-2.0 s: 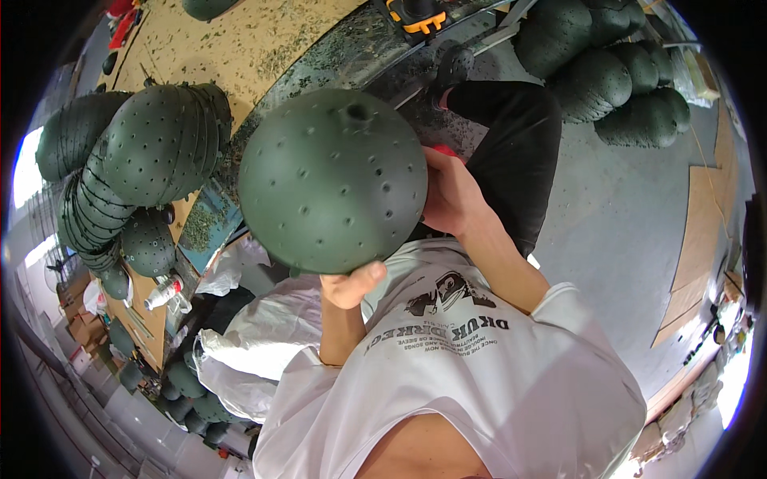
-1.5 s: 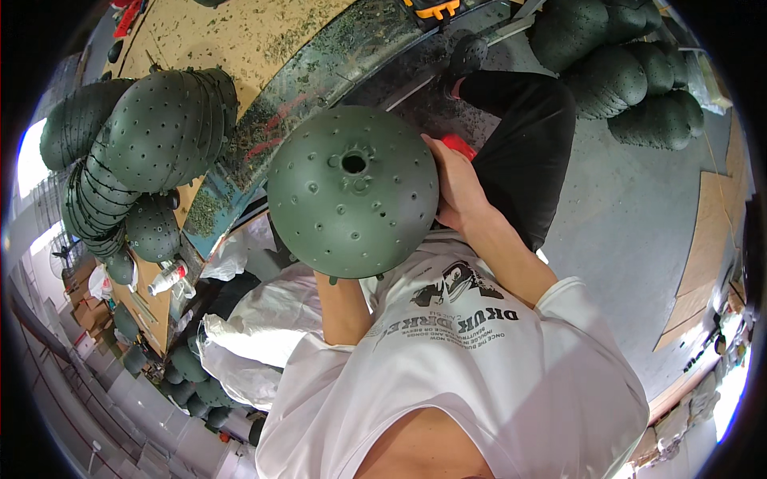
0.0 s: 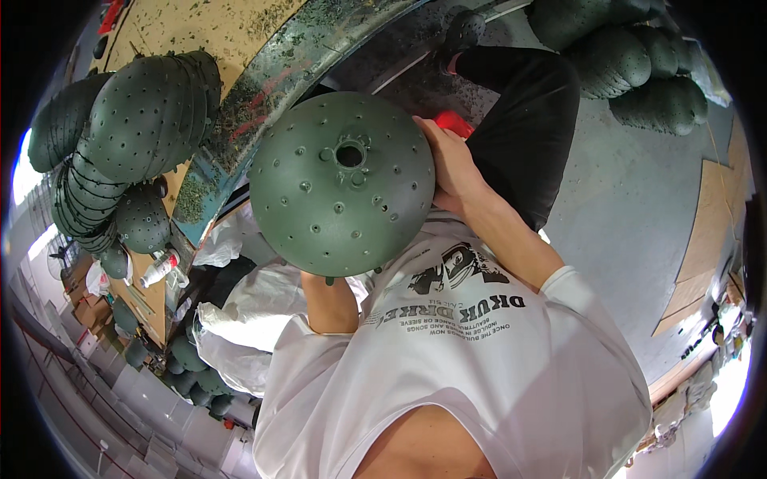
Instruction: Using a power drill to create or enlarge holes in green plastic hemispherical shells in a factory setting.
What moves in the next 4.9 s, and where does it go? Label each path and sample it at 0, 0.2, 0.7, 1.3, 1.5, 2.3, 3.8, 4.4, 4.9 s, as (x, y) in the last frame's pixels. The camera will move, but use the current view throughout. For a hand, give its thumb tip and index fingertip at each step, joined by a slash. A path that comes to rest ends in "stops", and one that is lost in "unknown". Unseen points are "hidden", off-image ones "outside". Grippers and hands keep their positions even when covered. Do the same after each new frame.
green perforated plastic dome shell: (342, 183) (341, 183) (336, 191) (362, 136) (388, 111) (337, 38) (301, 30) stops
yellow and black cordless drill: outside outside outside outside outside outside outside (539, 17) (529, 36)
left hand: (344, 232)/(343, 198) (341, 220)/(343, 189) (337, 196)/(345, 170) (335, 170)/(348, 150) (307, 162)/(348, 127) (289, 103)/(293, 79) outside outside outside
right hand: (421, 116)/(398, 133) (414, 119)/(396, 129) (406, 131)/(387, 143) (439, 109)/(418, 113) (468, 104)/(444, 100) (434, 54)/(406, 43) outside (533, 70)/(505, 28) (526, 108)/(506, 54)

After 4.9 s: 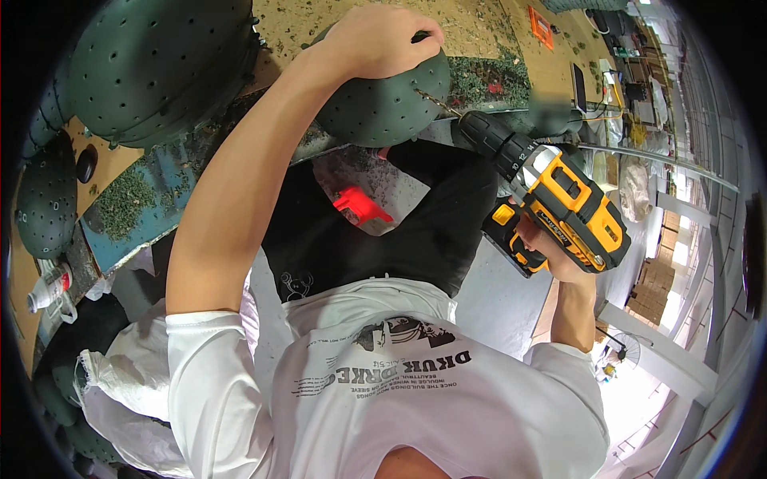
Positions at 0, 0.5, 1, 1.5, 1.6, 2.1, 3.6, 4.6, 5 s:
green perforated plastic dome shell: (382, 90) (383, 89) (381, 89) (371, 92) (387, 87) (374, 95) (392, 77) stops
yellow and black cordless drill: (557, 204) (563, 206) (568, 205) (557, 194) (571, 200) (550, 179) (436, 245) (425, 231) (425, 231)
left hand: (438, 40)/(433, 39) (438, 40)/(433, 39) (437, 43)/(428, 42) (429, 48)/(419, 43) (427, 48)/(418, 44) (436, 48)/(431, 43) (409, 20)/(370, 13) (410, 24)/(407, 9) (410, 25)/(411, 11)
right hand: (524, 230)/(526, 198) (527, 234)/(533, 200) (533, 231)/(538, 199) (553, 252)/(545, 177) (549, 254)/(536, 176) (553, 242)/(557, 168) (426, 263)/(438, 247) (419, 243)/(430, 237) (420, 243)/(433, 234)

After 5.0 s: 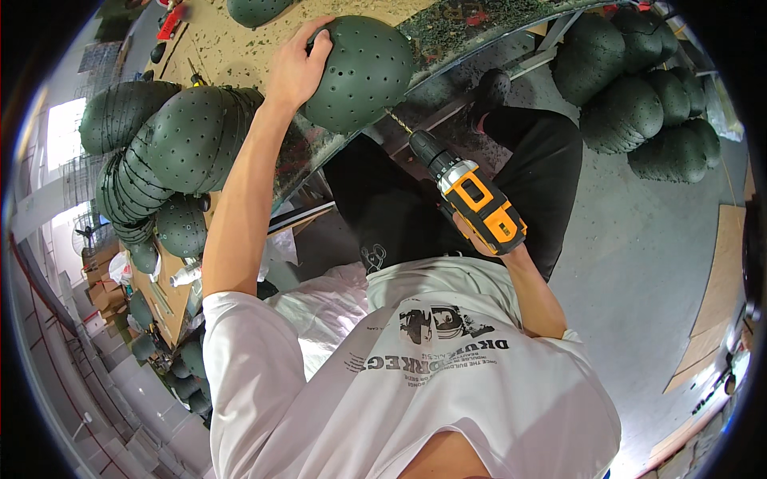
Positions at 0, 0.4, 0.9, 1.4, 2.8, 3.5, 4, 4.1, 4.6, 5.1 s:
right hand: (458, 214)/(460, 202) (462, 209)/(461, 201) (460, 207)/(461, 201) (457, 215)/(460, 202) (452, 217)/(452, 198) (454, 227)/(454, 182) (452, 223)/(451, 192) (450, 223)/(446, 196) (454, 219)/(453, 196) (459, 222)/(459, 205)

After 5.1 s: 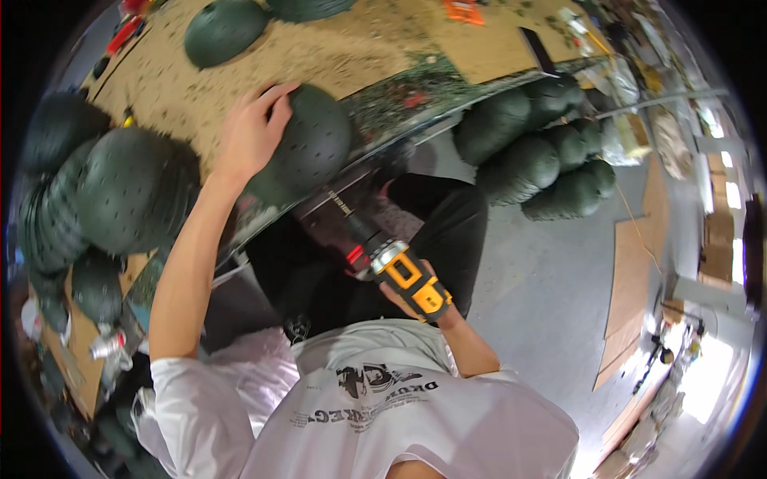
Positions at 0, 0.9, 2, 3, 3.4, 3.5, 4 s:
yellow and black cordless drill: (405, 273) (407, 269) (403, 273) (396, 269) (381, 250) (392, 255) (462, 245)
right hand: (383, 289)/(383, 274) (388, 281)/(385, 275) (382, 287)/(384, 279) (380, 274)/(378, 263) (367, 271)/(367, 248) (373, 270)/(374, 256) (461, 250)/(448, 229)

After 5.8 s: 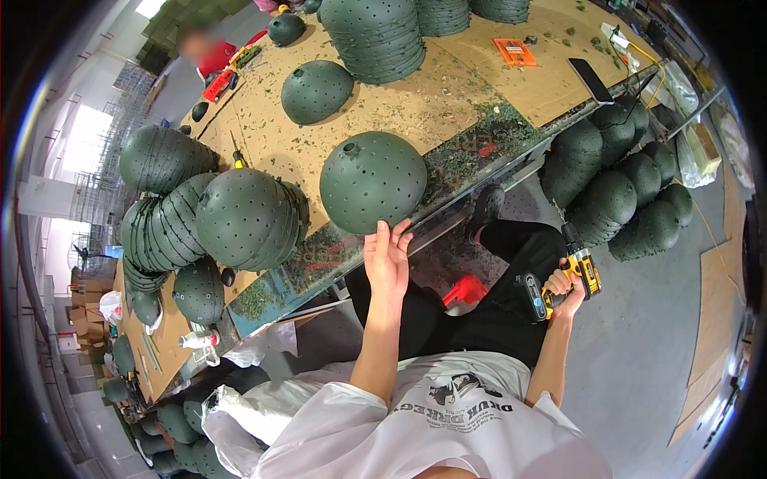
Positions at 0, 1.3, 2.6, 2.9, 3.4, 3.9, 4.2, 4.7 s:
green perforated plastic dome shell: (373, 182) (370, 176) (372, 175) (369, 173) (342, 148) (334, 154) stops
left hand: (381, 224)/(386, 216) (379, 204)/(379, 198) (385, 200)/(384, 194) (380, 196)/(377, 186) (315, 159)/(315, 147) (297, 169)/(296, 158) (294, 169)/(296, 157) (298, 166)/(300, 152)

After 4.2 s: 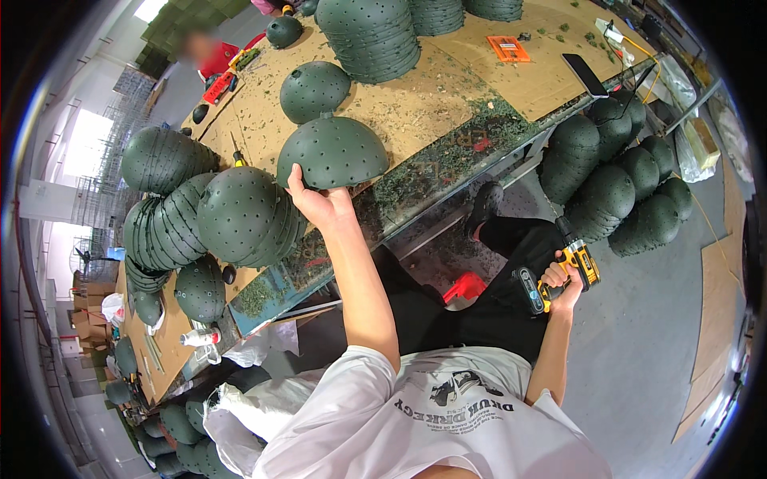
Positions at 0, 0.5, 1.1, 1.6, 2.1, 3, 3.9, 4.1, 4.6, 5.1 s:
green perforated plastic dome shell: (332, 152) (333, 152) (333, 152) (333, 160) (335, 162) (341, 171) (353, 187) (350, 187) (343, 197) (363, 197)
yellow and black cordless drill: (563, 263) (561, 264) (561, 265) (561, 266) (561, 266) (567, 268) (498, 105) stops
left hand: (293, 166)/(295, 154) (296, 162)/(299, 150) (301, 163)/(289, 159) (301, 187)/(302, 177) (305, 188)/(306, 177) (320, 204)/(312, 190) (367, 225)/(361, 218) (364, 224)/(357, 217) (372, 234)/(357, 225) (404, 242)/(385, 226)

